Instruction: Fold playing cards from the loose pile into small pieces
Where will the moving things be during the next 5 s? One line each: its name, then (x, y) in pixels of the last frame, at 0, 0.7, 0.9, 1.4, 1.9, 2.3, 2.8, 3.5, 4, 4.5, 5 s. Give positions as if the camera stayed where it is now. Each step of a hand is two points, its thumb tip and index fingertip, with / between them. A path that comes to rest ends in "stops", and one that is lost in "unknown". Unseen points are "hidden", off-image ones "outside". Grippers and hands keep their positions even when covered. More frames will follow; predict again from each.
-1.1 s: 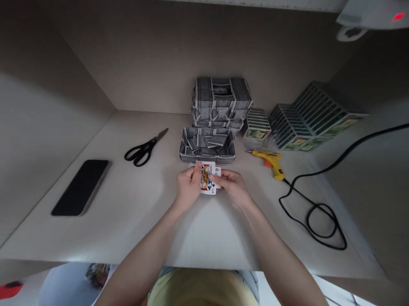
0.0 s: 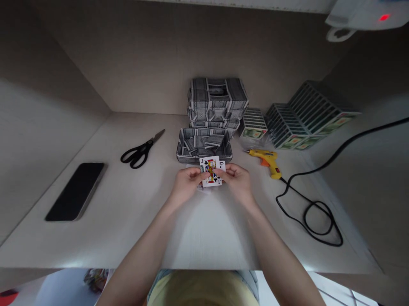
jack playing card: (212, 171) (211, 168) (214, 170) (211, 167) (215, 172) (214, 174) (215, 174) (211, 172) (209, 173) (209, 176) (208, 178)
queen playing card: (222, 168) (220, 166) (220, 166) (221, 164) (225, 171) hidden hidden hidden hidden (217, 175) (215, 174)
left hand: (211, 174)/(204, 182) (210, 174)/(209, 180) (212, 178)/(209, 189) (209, 172)/(211, 177) (214, 174)/(215, 179) (216, 176)/(214, 184) (217, 176)/(215, 182) (210, 173)/(207, 184) (206, 171)/(207, 174) (203, 168)/(205, 167) (201, 170)/(200, 170)
right hand: (215, 170)/(217, 170) (220, 169)/(217, 166) (221, 170)/(218, 165) (228, 162)/(220, 163) (224, 162)/(207, 163) (222, 163)/(207, 167) (223, 163)/(212, 171) (219, 166)/(208, 177) (212, 171)/(212, 186) (216, 169)/(215, 166) (216, 170)/(214, 168)

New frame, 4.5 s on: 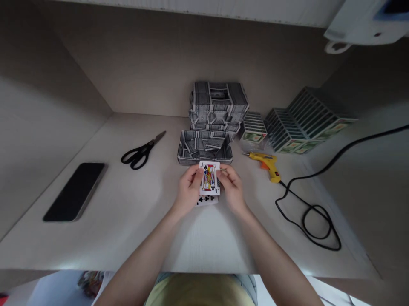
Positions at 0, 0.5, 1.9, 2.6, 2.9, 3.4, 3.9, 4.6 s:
jack playing card: (210, 178) (208, 180) (208, 187) (207, 186) (204, 183) (202, 185) (201, 185) (204, 192)
left hand: (204, 170)/(205, 169) (201, 172)/(201, 172) (199, 175)/(203, 176) (202, 175)/(208, 175) (204, 169)/(204, 174) (206, 172)/(204, 178) (202, 168)/(197, 182) (209, 174)/(204, 186)
right hand: (217, 172)/(215, 168) (216, 172)/(214, 170) (215, 177)/(214, 177) (212, 172)/(210, 179) (209, 173)/(210, 177) (207, 177)/(211, 183) (206, 179)/(207, 183) (207, 180)/(209, 184)

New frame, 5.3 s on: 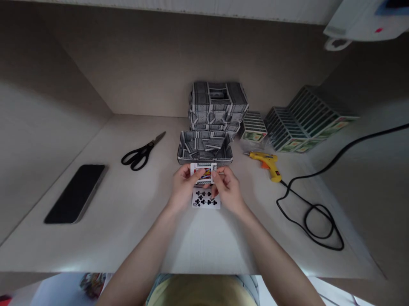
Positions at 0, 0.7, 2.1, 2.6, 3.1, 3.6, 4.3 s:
jack playing card: (204, 174) (204, 177) (203, 181) (205, 181) (204, 184) stops
left hand: (204, 170)/(201, 170) (202, 170)/(200, 168) (197, 175)/(199, 173) (198, 174)/(200, 174) (200, 176)/(202, 176) stops

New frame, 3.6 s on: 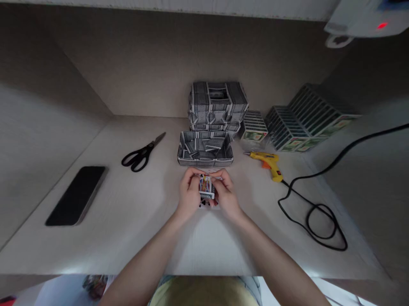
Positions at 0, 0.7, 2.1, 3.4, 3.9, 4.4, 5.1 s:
left hand: (199, 178)/(202, 178) (200, 178)/(204, 178) (202, 180)/(205, 183) (206, 174)/(203, 187) (204, 175)/(201, 187) (206, 174)/(204, 186) (208, 173)/(204, 186)
right hand: (212, 178)/(212, 179) (212, 179)/(213, 181) (208, 175)/(202, 192) (211, 176)/(212, 188) stops

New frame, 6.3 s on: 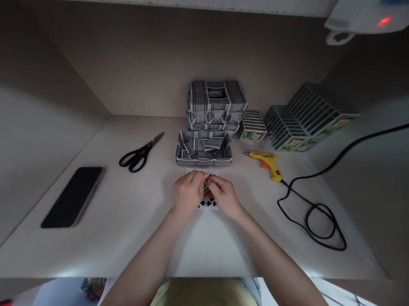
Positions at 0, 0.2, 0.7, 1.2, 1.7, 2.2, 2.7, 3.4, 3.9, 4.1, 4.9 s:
jack playing card: (206, 187) (206, 186) (204, 184) (206, 186) (208, 189) (204, 192) (210, 192) (207, 186) (211, 176) (211, 176) (209, 180)
left hand: (204, 176)/(203, 182) (204, 177)/(203, 180) (200, 172)/(198, 185) (206, 173)/(203, 184) (206, 175)/(199, 189) (205, 171)/(207, 180) (211, 174)/(209, 182) (207, 172)/(201, 183) (210, 178)/(204, 168) stops
right hand: (209, 182)/(206, 188) (209, 185)/(202, 186) (211, 187)/(202, 188) (208, 177)/(208, 187) (212, 175)/(219, 188) (211, 179)/(211, 186) (212, 177)/(214, 184) (208, 177)/(210, 182) (217, 171)/(214, 168) (217, 171)/(214, 168) (216, 173)/(206, 172)

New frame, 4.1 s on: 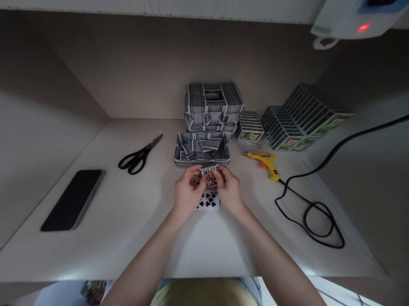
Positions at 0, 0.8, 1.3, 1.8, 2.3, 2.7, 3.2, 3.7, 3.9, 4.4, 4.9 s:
jack playing card: (210, 177) (207, 181) (205, 180) (201, 183) (187, 178) (197, 163) (203, 167) (204, 177) stops
queen playing card: hidden (213, 181) (210, 180) (206, 184) (212, 173) (221, 169) (222, 171) (218, 172) (218, 172) (215, 173) (211, 174)
left hand: (205, 178)/(202, 168) (201, 174)/(203, 171) (197, 175)/(202, 170) (197, 176)/(206, 171) (191, 173)/(195, 168) (193, 169)/(193, 168) (203, 174)/(196, 176) (213, 186)/(207, 184) (212, 186)/(208, 185) (201, 186)/(208, 165) (202, 186)/(208, 165)
right hand: (215, 172)/(213, 168) (213, 173)/(204, 173) (212, 174)/(203, 179) (206, 181)/(203, 174) (216, 170)/(212, 169) (226, 165)/(220, 166) (223, 169)/(225, 161) (220, 170)/(221, 163) (220, 170)/(221, 163) (216, 172)/(217, 163) (209, 177)/(213, 163)

